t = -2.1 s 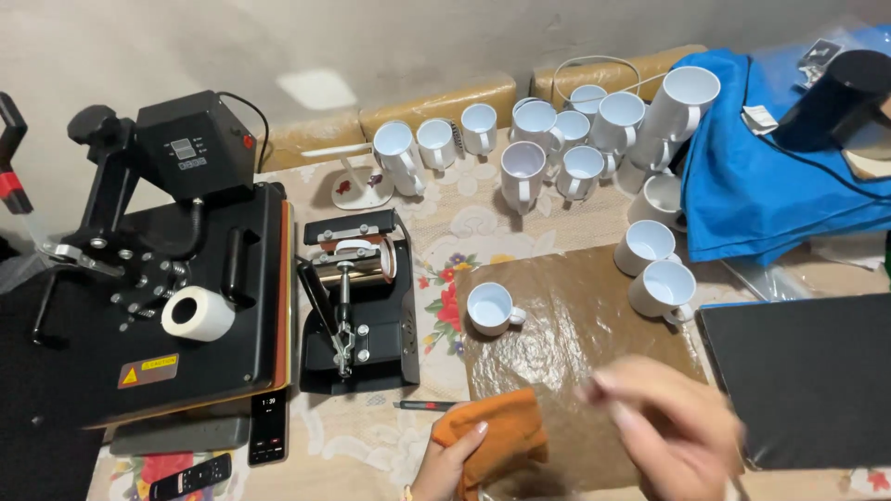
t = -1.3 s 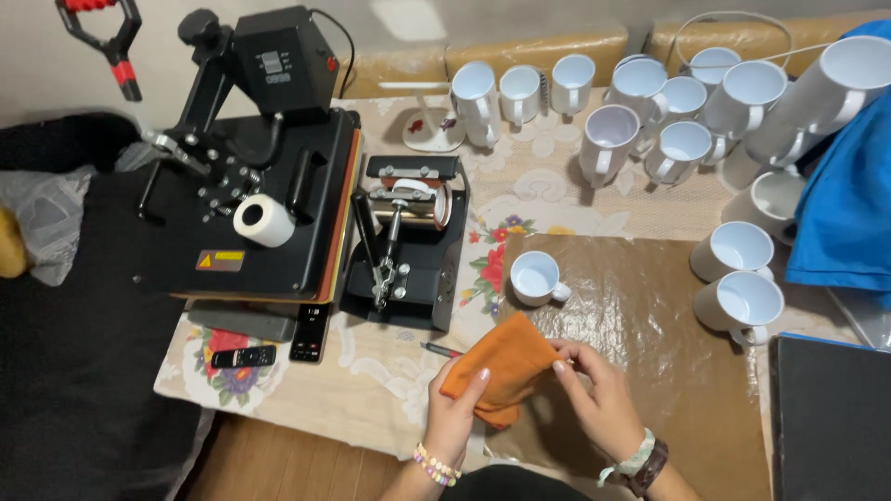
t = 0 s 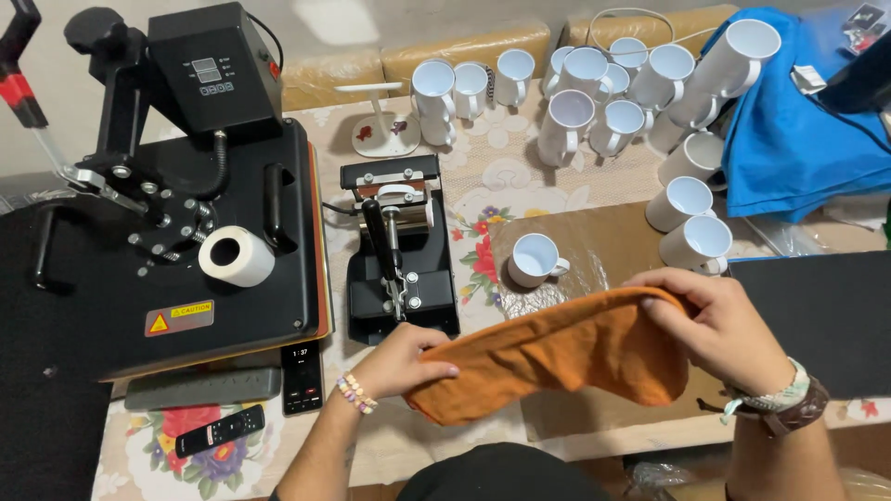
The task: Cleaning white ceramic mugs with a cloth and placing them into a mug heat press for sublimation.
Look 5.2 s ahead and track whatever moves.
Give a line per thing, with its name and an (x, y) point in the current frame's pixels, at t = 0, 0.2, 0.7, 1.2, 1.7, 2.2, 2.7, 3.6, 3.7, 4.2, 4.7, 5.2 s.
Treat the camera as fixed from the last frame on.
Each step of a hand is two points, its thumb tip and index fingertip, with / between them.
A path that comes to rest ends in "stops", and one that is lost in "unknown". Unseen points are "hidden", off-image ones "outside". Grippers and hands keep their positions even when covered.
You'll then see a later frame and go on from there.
orange cloth: (557, 354) (556, 327) (535, 288) (452, 331) (487, 318) (518, 335) (451, 285) (438, 290) (437, 288) (436, 291) (436, 291) (475, 280)
mug press lever with black grip: (379, 234) (379, 234) (379, 234) (379, 234) (379, 234) (379, 234) (379, 234) (385, 213) stops
left hand: (459, 370)/(453, 366) (430, 338)/(427, 338) (315, 301)/(317, 287) (352, 269)/(367, 236) (417, 281)/(486, 272) (514, 317)/(516, 282) (472, 340)/(446, 306) (395, 193)/(389, 205) stops
right hand: (651, 303)/(628, 294) (668, 294)/(642, 283) (712, 247)/(718, 243) (454, 183)/(478, 162) (525, 257)/(532, 240) (515, 303)/(505, 290) (443, 279)/(466, 237) (441, 265)/(457, 269) (442, 265)/(457, 268) (439, 265)/(455, 266) (418, 331)/(436, 278) (467, 278)/(474, 256)

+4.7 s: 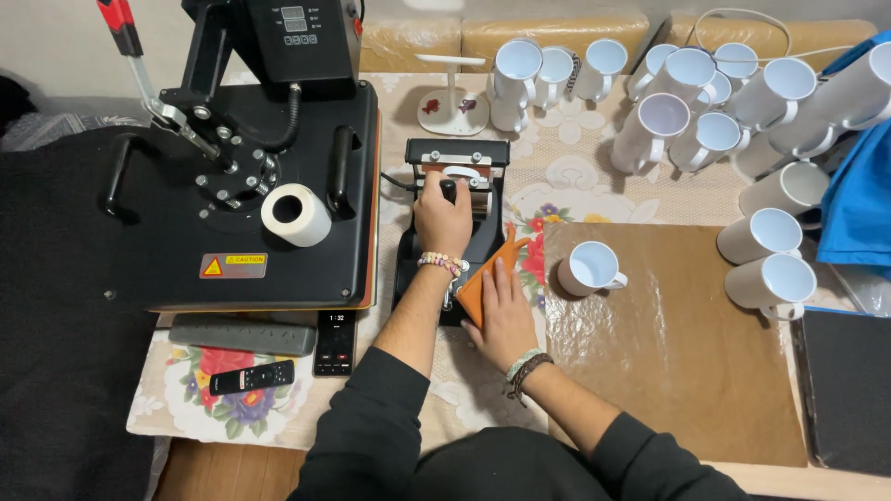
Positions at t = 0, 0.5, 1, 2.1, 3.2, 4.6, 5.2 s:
orange cloth: (483, 284) (526, 280) (539, 307) (539, 307) (539, 307) (493, 286) (551, 283)
right hand: (456, 321)/(484, 271) (517, 276)/(527, 255) outside/(382, 475) outside (541, 309)/(552, 315) (490, 286)/(518, 268) (571, 257)/(555, 250)

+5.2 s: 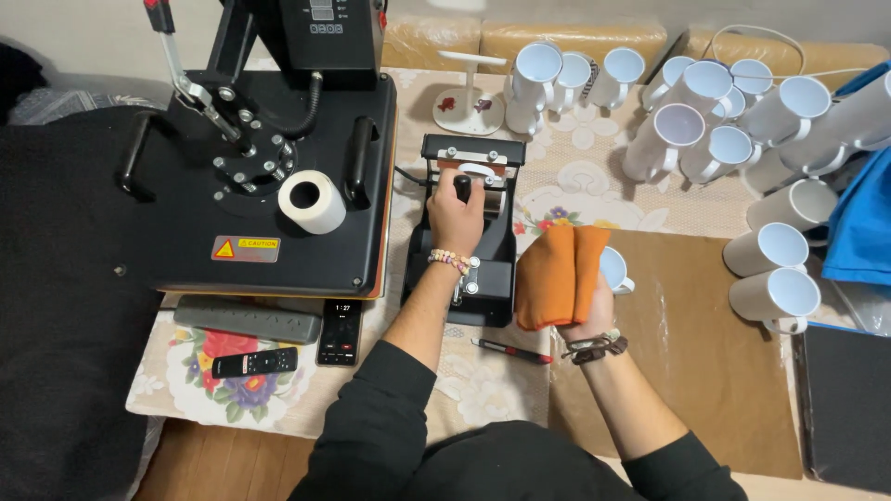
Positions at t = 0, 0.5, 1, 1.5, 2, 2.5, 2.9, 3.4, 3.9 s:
orange cloth: (560, 274) (566, 272) (559, 265) (567, 236) (461, 159) (464, 170) (505, 180) (624, 181) (679, 336)
mug press lever with black grip: (461, 191) (462, 188) (456, 210) (443, 360) (447, 352) (443, 346) (443, 344) stops
white ceramic mug: (479, 174) (479, 174) (479, 174) (479, 174) (480, 177) (482, 179) (495, 181) (601, 183) (704, 281)
left hand: (476, 177)/(466, 183) (476, 176)/(467, 182) (474, 195)/(467, 203) (478, 341)/(472, 354) (461, 390)/(461, 394) (459, 384)/(459, 392) (458, 384)/(458, 390) stops
right hand: (574, 256)/(559, 248) (582, 251)/(562, 244) (584, 237)/(558, 233) (592, 202)/(562, 205) (468, 168)/(476, 158) (476, 188)/(475, 173) (514, 189)/(526, 180) (623, 199)/(630, 185) (690, 315)/(703, 310)

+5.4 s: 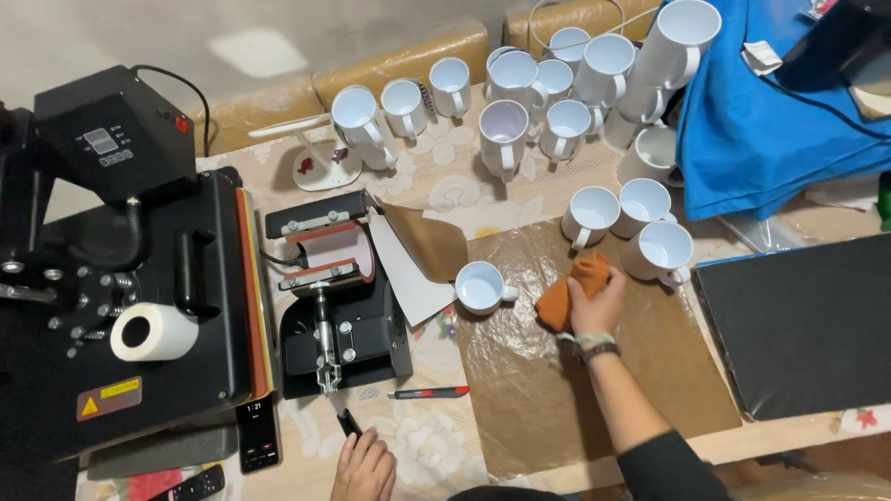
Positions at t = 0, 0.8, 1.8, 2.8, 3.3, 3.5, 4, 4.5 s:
orange cloth: (568, 294) (652, 356) stops
mug press lever with black grip: (349, 427) (355, 447) stops
white ceramic mug: (480, 288) (480, 288) (480, 288) (481, 287) (635, 304) (656, 320) (558, 342) (520, 341)
small brown teflon sheet: (427, 241) (427, 241) (436, 259) (412, 402) (477, 343) (493, 326) (484, 330) (515, 313)
white paper sheet: (411, 283) (411, 283) (408, 284) (423, 453) (486, 322) (512, 300) (525, 343) (525, 343)
left hand: (395, 463)/(390, 462) (450, 397)/(438, 386) (429, 301)/(432, 305) (369, 424)/(368, 393) (444, 341)/(437, 322) (452, 324)/(445, 305) (447, 334)/(436, 325) (502, 347)/(493, 348)
right hand: (573, 278)/(604, 268) (501, 269)/(494, 257) (426, 250)/(425, 241) (506, 297)/(515, 294) (677, 318)/(668, 347) (699, 335)/(689, 366) (579, 332)/(579, 353) (525, 325)/(529, 340)

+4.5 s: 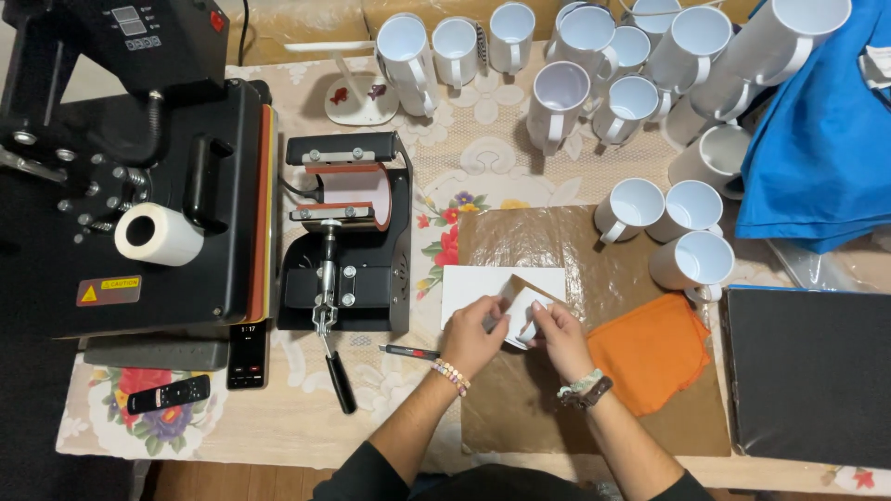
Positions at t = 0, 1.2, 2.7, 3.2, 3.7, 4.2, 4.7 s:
white ceramic mug: (525, 317) (491, 343) (500, 351) (494, 339) (510, 333) (512, 343) (536, 311)
small brown teflon sheet: (526, 288) (531, 309) (494, 341) (489, 342) (514, 367) (517, 370) (532, 311)
left hand: (506, 319)/(496, 318) (500, 403)/(477, 279) (484, 352)/(515, 314) (497, 361)/(510, 303) (519, 394)/(486, 288) (516, 392)/(505, 297) (463, 314)/(431, 299)
right hand: (534, 302)/(534, 318) (545, 371)/(554, 356) (542, 397)/(535, 375) (538, 419)/(533, 356) (550, 363)/(560, 351) (555, 367)/(561, 346) (553, 316)/(569, 309)

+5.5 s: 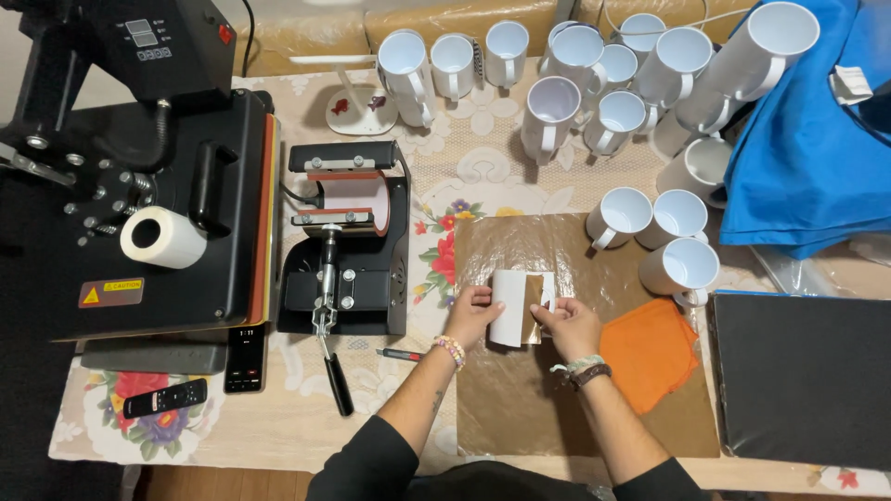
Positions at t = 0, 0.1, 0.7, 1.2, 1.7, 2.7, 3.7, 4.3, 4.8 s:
white ceramic mug: (523, 308) (517, 309) (495, 317) (484, 347) (473, 343) (468, 329) (460, 332) (388, 334) (340, 345)
small brown teflon sheet: (532, 309) (537, 309) (521, 344) (526, 335) (520, 313) (486, 346) (493, 338) (404, 293) (367, 342)
white paper sheet: (507, 308) (511, 309) (486, 349) (459, 393) (482, 387) (457, 354) (461, 354) (394, 369) (365, 308)
left hand: (504, 308)/(488, 291) (510, 312)/(490, 287) (484, 353)/(498, 285) (503, 400)/(481, 290) (506, 400)/(458, 283) (474, 375)/(490, 314) (486, 369)/(442, 298) (396, 385)/(380, 291) (323, 315)/(344, 302)
right hand: (533, 313)/(547, 310) (533, 314)/(546, 309) (529, 348)/(543, 336) (536, 388)/(544, 380) (537, 378)/(548, 371) (516, 384)/(528, 338) (495, 360)/(506, 345) (433, 368)/(442, 348) (386, 352)/(386, 351)

